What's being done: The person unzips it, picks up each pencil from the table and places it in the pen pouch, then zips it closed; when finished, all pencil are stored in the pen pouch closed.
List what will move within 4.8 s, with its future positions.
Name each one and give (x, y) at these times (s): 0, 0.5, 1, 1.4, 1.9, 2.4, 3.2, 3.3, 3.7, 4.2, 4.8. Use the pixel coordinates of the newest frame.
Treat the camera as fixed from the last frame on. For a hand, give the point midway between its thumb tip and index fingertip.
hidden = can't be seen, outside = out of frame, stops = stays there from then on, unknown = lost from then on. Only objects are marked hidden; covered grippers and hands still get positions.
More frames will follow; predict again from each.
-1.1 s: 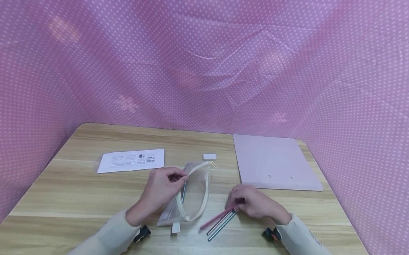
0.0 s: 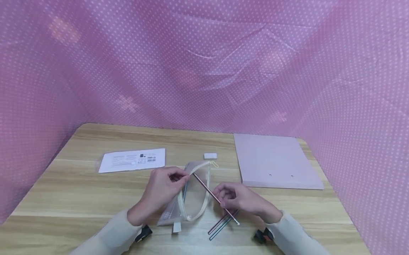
red striped pencil: (216, 199) (208, 193) (197, 194) (194, 192) (194, 191) (187, 193) hidden hidden hidden hidden hidden
right hand: (215, 200) (204, 191) (192, 187) (190, 184) (192, 181) (198, 182) (228, 173) (231, 173) (232, 186) (228, 209) (231, 212)

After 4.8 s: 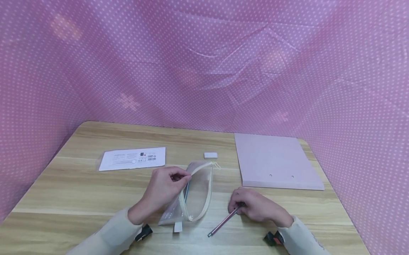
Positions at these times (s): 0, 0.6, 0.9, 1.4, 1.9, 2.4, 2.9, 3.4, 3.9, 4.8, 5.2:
red striped pencil: (229, 216) (230, 212) (231, 207) (228, 195) (223, 206) (219, 205) (212, 196) (204, 196) (198, 193) (190, 190) (191, 192)
right hand: (231, 211) (230, 210) (229, 206) (225, 196) (220, 203) (213, 200) (207, 188) (198, 186) (194, 182) (207, 178) (223, 176)

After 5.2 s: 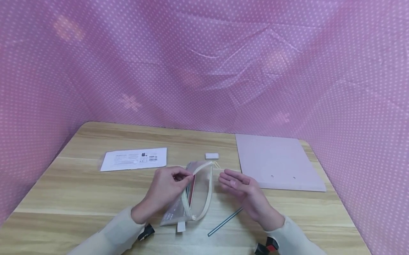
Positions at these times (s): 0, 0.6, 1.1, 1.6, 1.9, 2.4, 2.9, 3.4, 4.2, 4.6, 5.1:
teal striped pencil: (231, 217) (231, 217) (235, 220) (233, 219) (233, 210) (225, 201) (219, 197) (211, 196) (202, 200) stops
left hand: (190, 177) (191, 178) (191, 178) (191, 178) (191, 178) (191, 178) (191, 179) (194, 181) (199, 187) (198, 184) (196, 181)
right hand: (224, 177) (226, 206) (229, 221) (227, 219) (225, 210) (216, 193) (211, 186) (205, 182) (196, 183) stops

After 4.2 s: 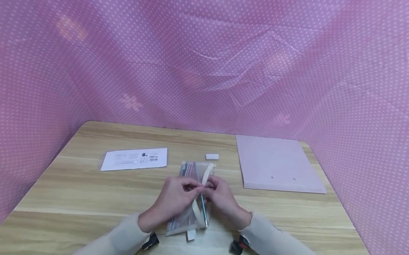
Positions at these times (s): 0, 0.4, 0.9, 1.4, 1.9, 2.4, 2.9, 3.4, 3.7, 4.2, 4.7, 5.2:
translucent mesh zipper pen pouch: (192, 199) (192, 199) (196, 201) (195, 195) (197, 196) (197, 198) (197, 200) (197, 203) (195, 204) (196, 204) (198, 195) (195, 186)
left hand: (200, 188) (199, 185) (197, 182) (191, 176) (192, 178) (196, 182) (202, 160) (210, 162) (208, 162) (206, 161) (197, 152) (187, 144)
right hand: (197, 184) (197, 186) (197, 185) (213, 173) (221, 158) (213, 166) (213, 165) (212, 162) (211, 160) (210, 162) (206, 170) (208, 184)

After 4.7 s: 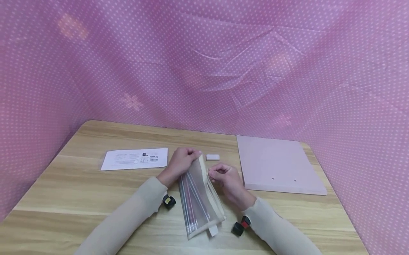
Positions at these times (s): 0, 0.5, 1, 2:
translucent mesh zipper pen pouch: (199, 196) (195, 186) (192, 180) hidden
left hand: (198, 152) (188, 144) (181, 139) unknown
right hand: (207, 171) (209, 185) (217, 192) unknown

